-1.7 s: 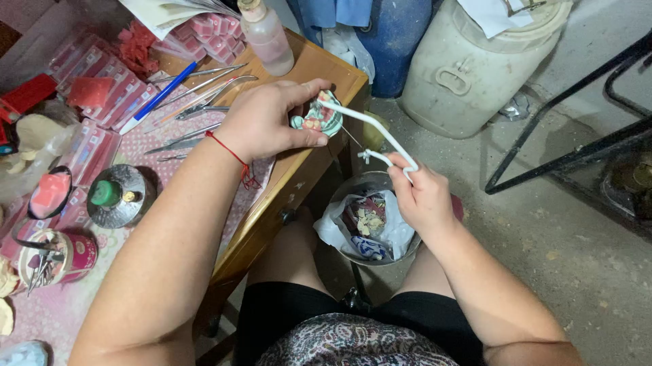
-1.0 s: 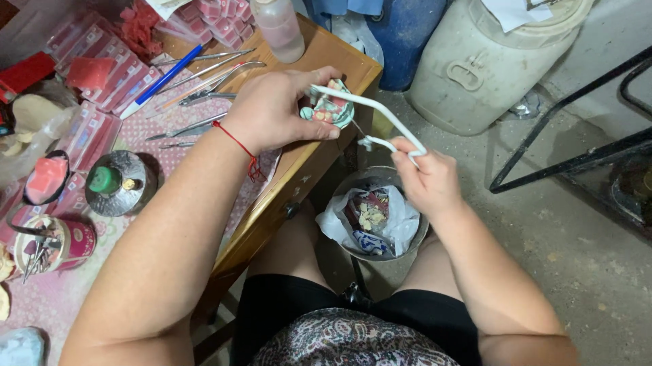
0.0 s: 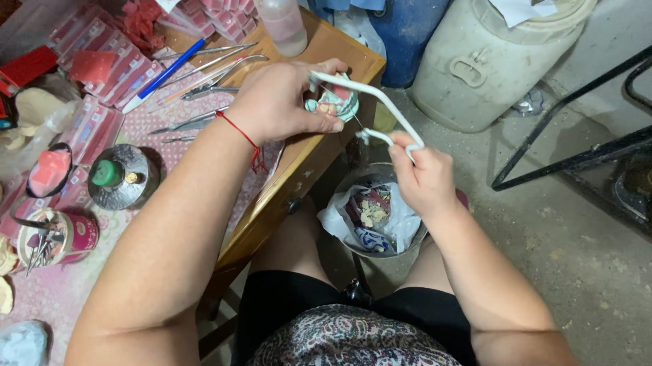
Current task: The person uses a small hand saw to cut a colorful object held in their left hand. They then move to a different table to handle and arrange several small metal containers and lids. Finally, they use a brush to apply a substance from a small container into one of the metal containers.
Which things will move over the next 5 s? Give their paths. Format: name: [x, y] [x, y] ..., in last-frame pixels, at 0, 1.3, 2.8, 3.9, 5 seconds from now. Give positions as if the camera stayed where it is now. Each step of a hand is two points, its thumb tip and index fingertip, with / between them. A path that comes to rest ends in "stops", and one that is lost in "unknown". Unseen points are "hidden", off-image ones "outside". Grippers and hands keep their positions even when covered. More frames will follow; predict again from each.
small white-framed hand saw: [378, 94] [393, 119] [386, 111] [388, 94] [380, 89]
left hand: [339, 130]/[346, 80] [340, 128]/[342, 62] [343, 127]/[340, 62] [331, 139]/[333, 73] [337, 136]/[321, 87]
right hand: [395, 148]/[389, 139] [396, 172]/[387, 165] [378, 185]/[375, 174] [392, 162]/[387, 156] [384, 170]/[379, 158]

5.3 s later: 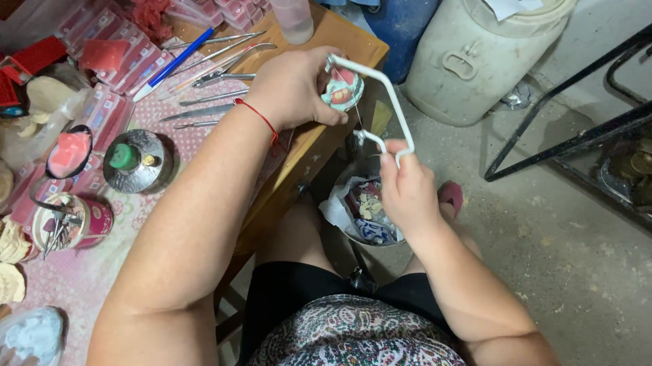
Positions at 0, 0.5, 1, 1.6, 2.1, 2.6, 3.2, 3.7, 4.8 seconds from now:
small white-framed hand saw: [384, 78] [390, 81] [396, 87] [413, 38] [367, 50] [419, 53] [388, 76] [392, 88] [400, 97]
left hand: [340, 122]/[344, 66] [340, 120]/[342, 70] [341, 122]/[343, 64] [331, 121]/[354, 61] [332, 120]/[354, 59] [352, 138]/[339, 53] [341, 123]/[343, 74] [344, 124]/[341, 65] [343, 125]/[347, 72]
right hand: [388, 158]/[383, 150] [387, 164]/[384, 155] [398, 160]/[394, 153] [378, 106]/[381, 90] [365, 97]/[362, 78] [404, 132]/[397, 129] [392, 144]/[386, 144] [387, 148]/[381, 149] [389, 142]/[381, 146]

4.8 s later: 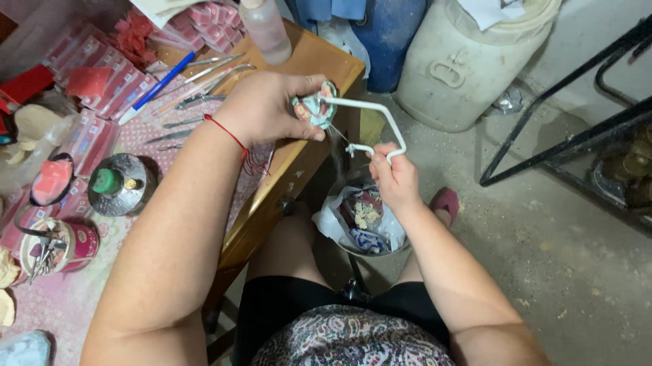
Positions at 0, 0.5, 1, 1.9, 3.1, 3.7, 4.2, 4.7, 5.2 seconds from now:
small white-framed hand saw: [383, 109] [377, 88] [374, 79] [375, 87] [370, 76] [375, 79] [377, 80] [369, 67] [370, 66]
left hand: [324, 140]/[327, 88] [323, 142]/[315, 103] [320, 143]/[321, 94] [320, 140]/[322, 91] [326, 135]/[317, 95] stops
right hand: [374, 154]/[367, 157] [372, 140]/[362, 144] [371, 136]/[364, 139] [382, 138]/[377, 140] [373, 140]/[363, 145] [383, 145]/[375, 151] [385, 145]/[378, 150] [377, 137]/[369, 144] [380, 137]/[374, 147]

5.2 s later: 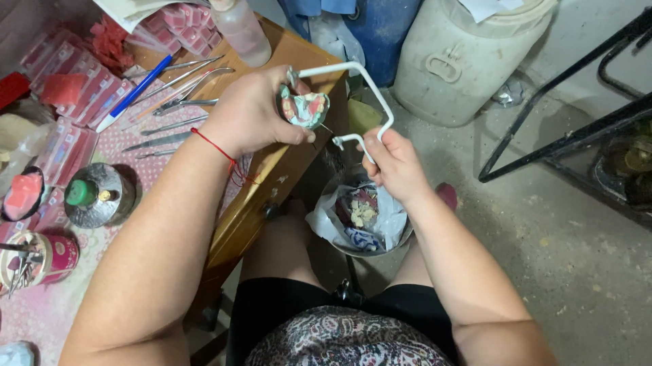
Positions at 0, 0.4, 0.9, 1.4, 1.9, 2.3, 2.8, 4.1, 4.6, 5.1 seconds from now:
small white-framed hand saw: [357, 65] [354, 63] [362, 77] [364, 82] [369, 92] [365, 73] [368, 80] [369, 81] [364, 70] [366, 66]
right hand: [369, 138]/[363, 149] [364, 134]/[356, 143] [371, 140]/[365, 149] [373, 145]/[367, 152] [373, 156]/[364, 164] [369, 142]/[358, 149] [374, 145]/[366, 154] [378, 143]/[370, 153] [370, 140]/[362, 148] [369, 137]/[361, 148]

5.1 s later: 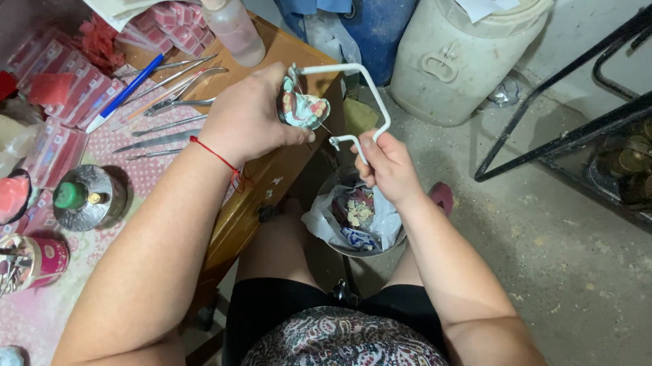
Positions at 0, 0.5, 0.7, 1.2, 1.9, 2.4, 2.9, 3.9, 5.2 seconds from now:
small white-framed hand saw: [361, 67] [359, 84] [360, 88] [455, 49] [466, 107] [420, 128] [470, 107] [423, 109] [328, 114]
light blue and pink dental cast: [305, 105] [305, 107] [307, 107] [305, 110] [351, 142] [390, 168] [370, 170] [276, 109] [290, 111]
left hand: [310, 142]/[284, 99] [306, 143]/[292, 92] [306, 143]/[290, 94] [311, 157]/[280, 101] [365, 162]/[369, 154] [382, 185]/[381, 182] [370, 187]/[368, 178] [282, 144]/[259, 97] [312, 153]/[280, 88]
right hand: [365, 138]/[356, 150] [361, 151]/[353, 159] [358, 153]/[349, 159] [399, 125]/[387, 128] [457, 197]/[451, 185] [461, 221]/[449, 213] [475, 218]/[458, 202] [421, 207]/[412, 189] [364, 165]/[356, 159]

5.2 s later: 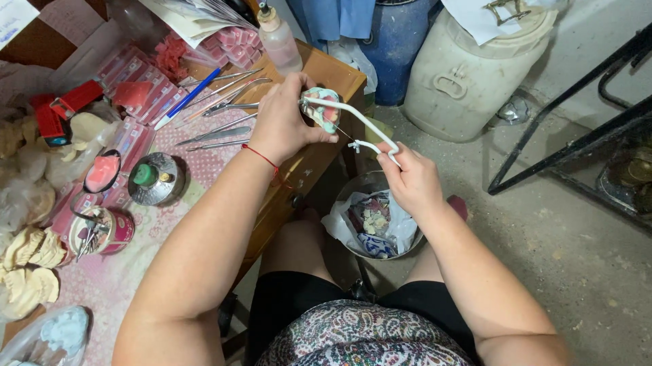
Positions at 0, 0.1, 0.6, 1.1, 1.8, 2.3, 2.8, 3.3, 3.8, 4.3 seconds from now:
small white-framed hand saw: [352, 111] [351, 118] [360, 126] [361, 126] [375, 137] [381, 142] [372, 131] [367, 125] [377, 135] [384, 138]
light blue and pink dental cast: [321, 108] [323, 108] [327, 111] [329, 114] [331, 115] stops
left hand: [338, 143]/[313, 89] [339, 143]/[314, 89] [340, 146]/[333, 91] [338, 148]/[334, 95] [337, 150]/[335, 98] stops
right hand: [383, 155]/[376, 149] [382, 155]/[377, 152] [383, 159]/[377, 157] [376, 157]/[371, 157] [383, 167]/[380, 163] [385, 171]/[381, 170] [380, 165]/[375, 163] [377, 159]/[372, 159] [382, 169]/[377, 169] [386, 170]/[384, 175]

